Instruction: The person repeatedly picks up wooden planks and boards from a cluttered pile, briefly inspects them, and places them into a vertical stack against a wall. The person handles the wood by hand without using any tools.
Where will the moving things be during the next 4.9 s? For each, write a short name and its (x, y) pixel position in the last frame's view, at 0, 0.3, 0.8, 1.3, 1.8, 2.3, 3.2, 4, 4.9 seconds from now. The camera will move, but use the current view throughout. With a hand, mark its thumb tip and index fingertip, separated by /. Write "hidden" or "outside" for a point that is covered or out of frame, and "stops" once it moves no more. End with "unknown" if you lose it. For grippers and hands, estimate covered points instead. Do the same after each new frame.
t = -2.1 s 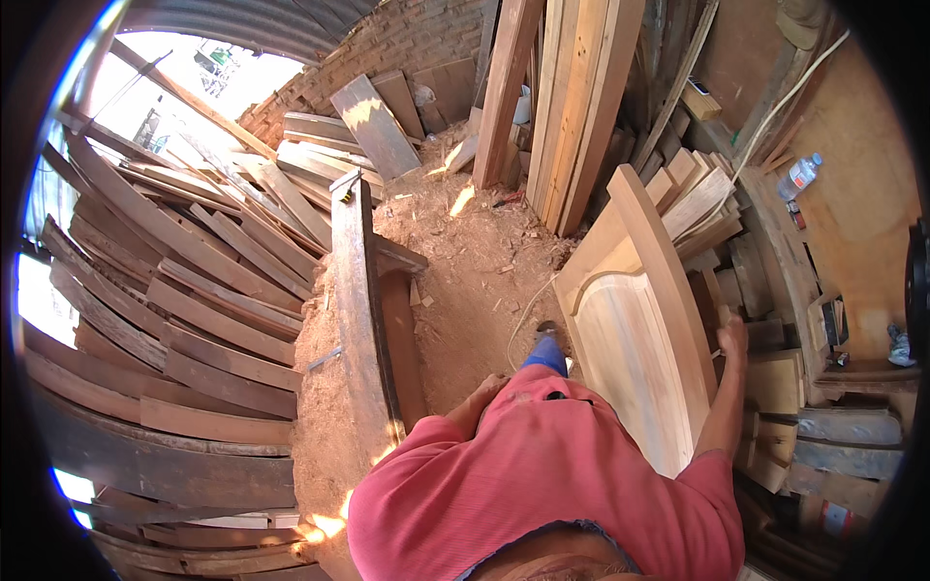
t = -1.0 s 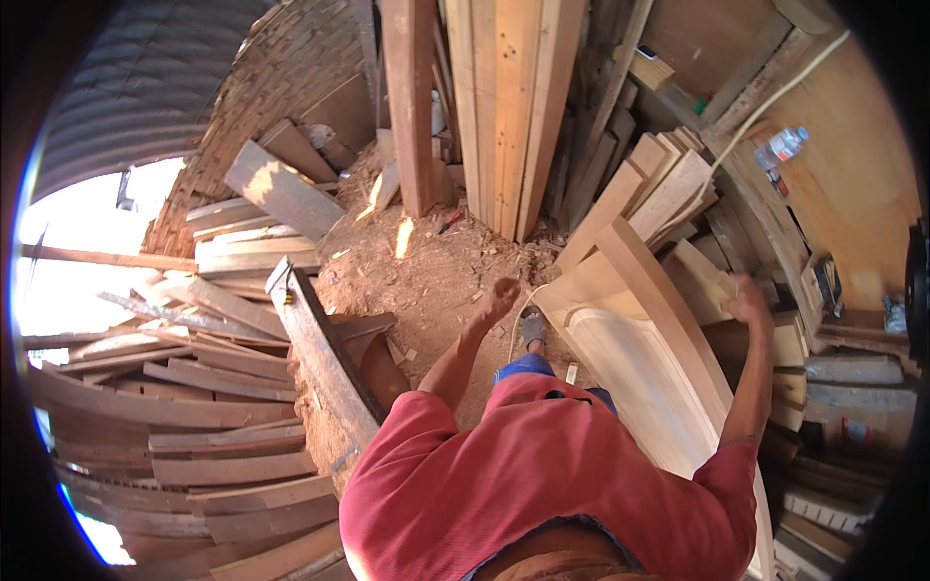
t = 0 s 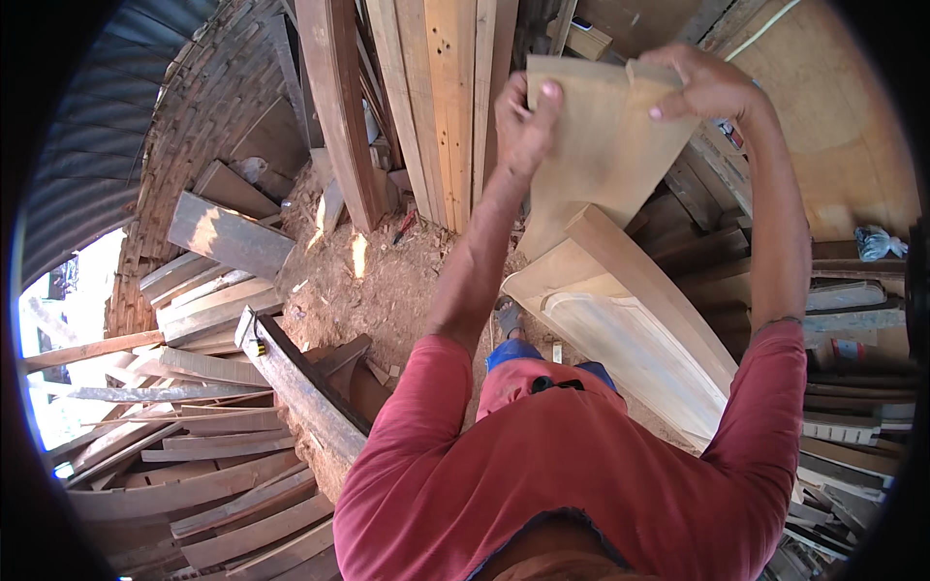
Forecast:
wide pale wooden board: (599, 142) (518, 144) (432, 207) (431, 188) (435, 154) (472, 174) stops
short narrow wooden plank: (760, 361) (760, 361) (760, 361) (760, 361) (760, 361) (760, 361) (760, 361) (757, 347) (741, 341)
panelled wooden door: (636, 331) (636, 331) (636, 331) (636, 331) (636, 331) (636, 331) (694, 384) (680, 382) (683, 369)
left hand: (557, 88)/(552, 89) (475, 72)/(466, 66) (418, 177)/(390, 179) (419, 138)/(377, 143) (476, 149)/(464, 136) (665, 271)/(676, 244) (668, 276)/(668, 252) (665, 281)/(668, 259) (670, 284)/(671, 263)
right hand: (660, 117)/(647, 65) (586, 109)/(569, 58) (450, 211)/(457, 195) (494, 218)/(495, 198) (602, 220)/(606, 202) (698, 280)/(710, 265) (742, 347)/(742, 345) (745, 339)/(749, 332) (724, 344)/(724, 342)

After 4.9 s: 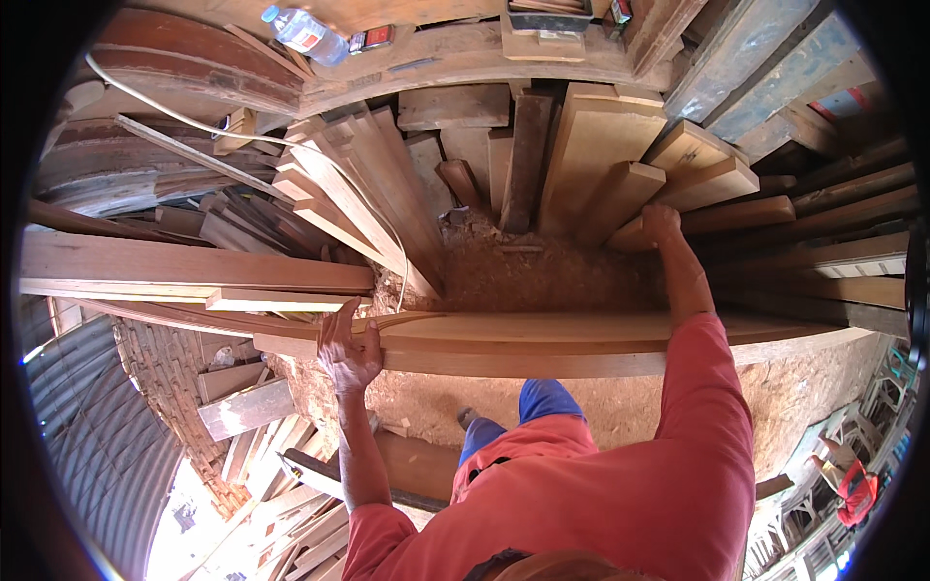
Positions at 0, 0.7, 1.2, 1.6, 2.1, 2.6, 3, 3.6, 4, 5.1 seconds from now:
short narrow wooden plank: (619, 202) (609, 207) (598, 227) (548, 252) (472, 252) (254, 289) (185, 335) (216, 361) (245, 435) (263, 373)
short narrow wooden plank: (632, 234) (623, 218) (603, 238) (563, 257) (498, 269) (277, 297) (203, 349) (238, 375) (270, 439) (275, 378)
panelled wooden door: (545, 340) (539, 342) (529, 342) (499, 350) (474, 377) (311, 419) (311, 419) (311, 419) (375, 435) (347, 407)
left hand: (370, 324)/(356, 301) (365, 325)/(357, 303) (376, 323)/(361, 301) (382, 317)/(361, 297) (413, 318)/(368, 272) (296, 320)/(265, 253) (197, 354)/(175, 312) (232, 406)/(212, 375) (259, 463)/(245, 448) (264, 405)/(259, 383)
right hand: (649, 224)/(650, 219) (642, 196)/(645, 166) (625, 234)/(619, 205) (562, 258)/(550, 235) (510, 261)/(482, 202) (256, 325)/(215, 269) (177, 353)/(147, 322) (231, 363)/(207, 323) (310, 334)/(310, 308) (319, 331)/(324, 305)

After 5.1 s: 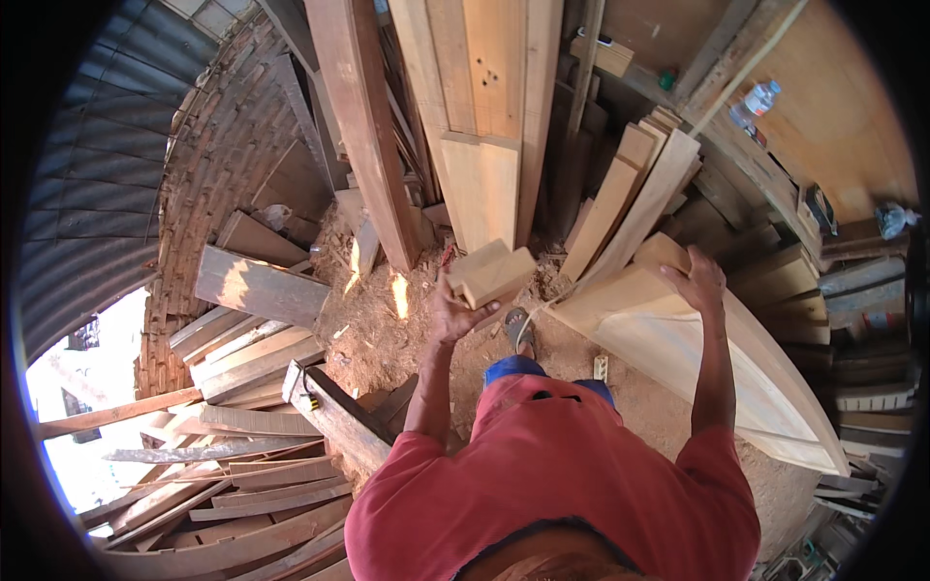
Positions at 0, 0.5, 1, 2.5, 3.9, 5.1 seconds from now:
short narrow wooden plank: (478, 263) (466, 242) (428, 248) (393, 366) (488, 274) (481, 221)
short narrow wooden plank: (501, 279) (474, 245) (435, 245) (452, 424) (489, 288) (469, 235)
left hand: (493, 301)/(469, 270) (480, 272)/(449, 241) (444, 272)/(409, 249) (442, 420)/(403, 389) (481, 308)/(467, 258) (472, 234)/(452, 218)
right hand: (665, 272)/(688, 258) (674, 276)/(695, 258) (674, 277)/(696, 260) (678, 283)/(702, 241) (688, 293)/(714, 263) (690, 296)/(720, 271)

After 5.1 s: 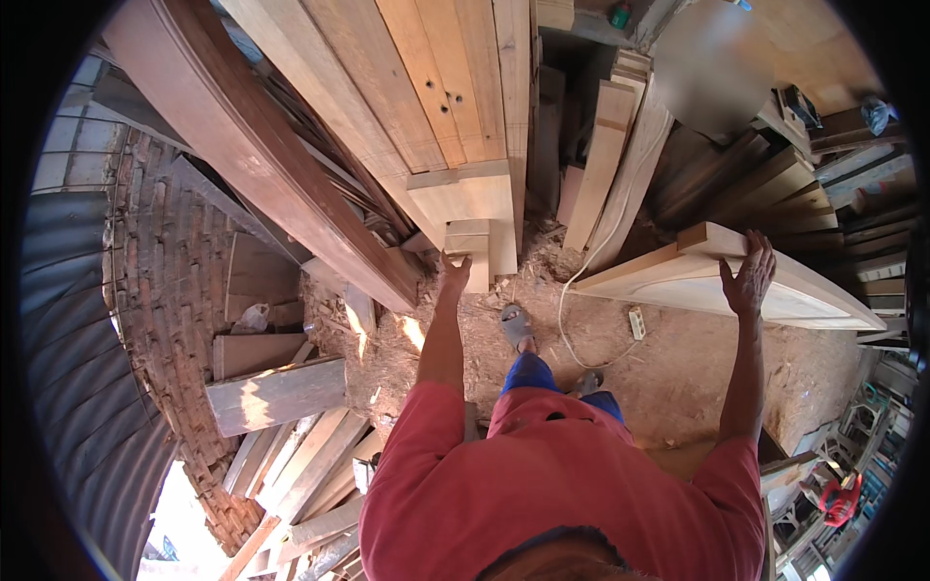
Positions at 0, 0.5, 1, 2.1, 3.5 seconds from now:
short narrow wooden plank: (469, 264) (443, 277) stops
panelled wooden door: (719, 288) (739, 281) (737, 291) stops
left hand: (470, 258)/(440, 249) (512, 312)/(499, 305) (523, 380)/(517, 378) (520, 333)/(509, 322) (458, 351)/(447, 340)
right hand: (728, 259)/(753, 229) (719, 258)/(746, 225) (587, 400)/(592, 391) (633, 393)/(631, 392) (584, 357)/(585, 352)

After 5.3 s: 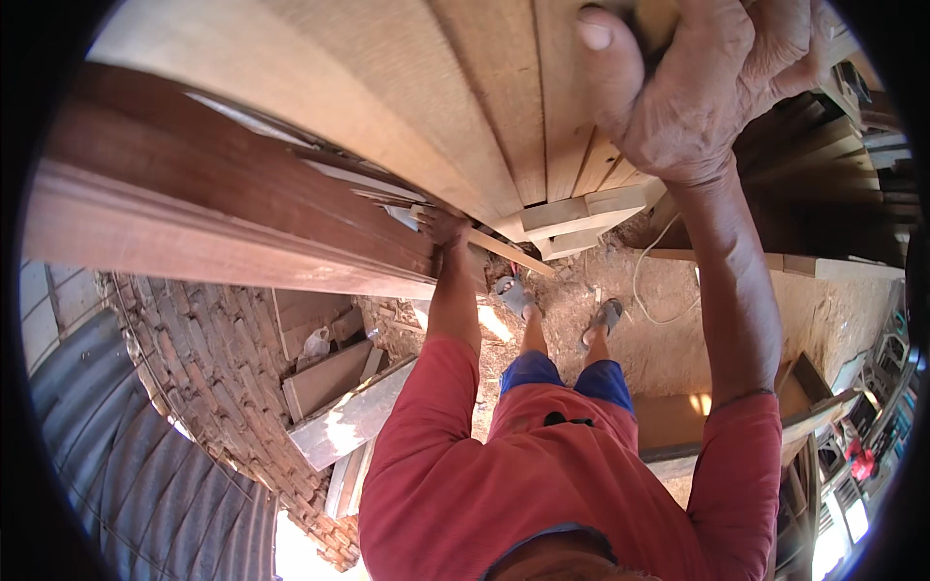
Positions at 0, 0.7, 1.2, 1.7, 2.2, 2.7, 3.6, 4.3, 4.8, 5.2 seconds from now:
short narrow wooden plank: (497, 247) (508, 250) (485, 286) (552, 311) (532, 266) (514, 255) (522, 260) stops
left hand: (468, 210)/(425, 203) (487, 231)/(455, 212) (570, 289)/(572, 271) (533, 293)/(543, 270) (524, 258)/(516, 231) (516, 243)/(473, 214) (389, 192)/(276, 206) (399, 223)/(335, 211) (526, 387)/(518, 380) (527, 345)/(523, 346)

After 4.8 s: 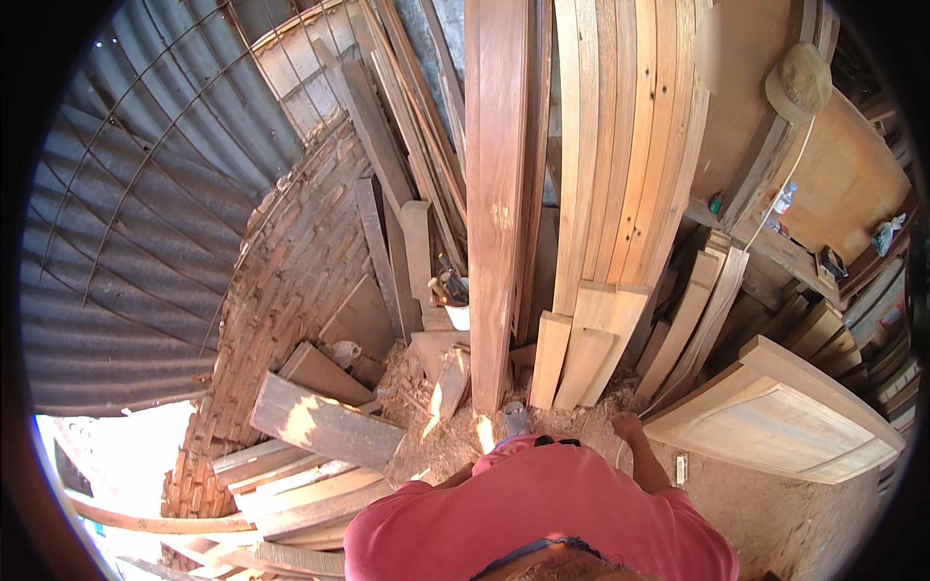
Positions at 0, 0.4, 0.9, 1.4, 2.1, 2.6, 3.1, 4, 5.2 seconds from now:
panelled wooden door: (777, 417) (777, 417) (777, 417) (777, 417) (777, 417) (777, 417) (777, 417) (808, 421) (806, 435)
left hand: (496, 476)/(490, 471) (520, 431)/(514, 436) (514, 471)/(513, 473) (529, 435)/(526, 436) (573, 420)/(565, 418) (656, 468)/(654, 454) (782, 398)/(798, 370) (804, 394)/(804, 368) (823, 379)/(820, 360)
right hand: (611, 422)/(613, 426) (631, 463)/(632, 462) (638, 501)/(640, 493) (631, 470)/(633, 470) (612, 525)/(611, 526) (677, 535)/(674, 536) (663, 567)/(658, 564) (783, 502)/(779, 502) (848, 364)/(853, 350)

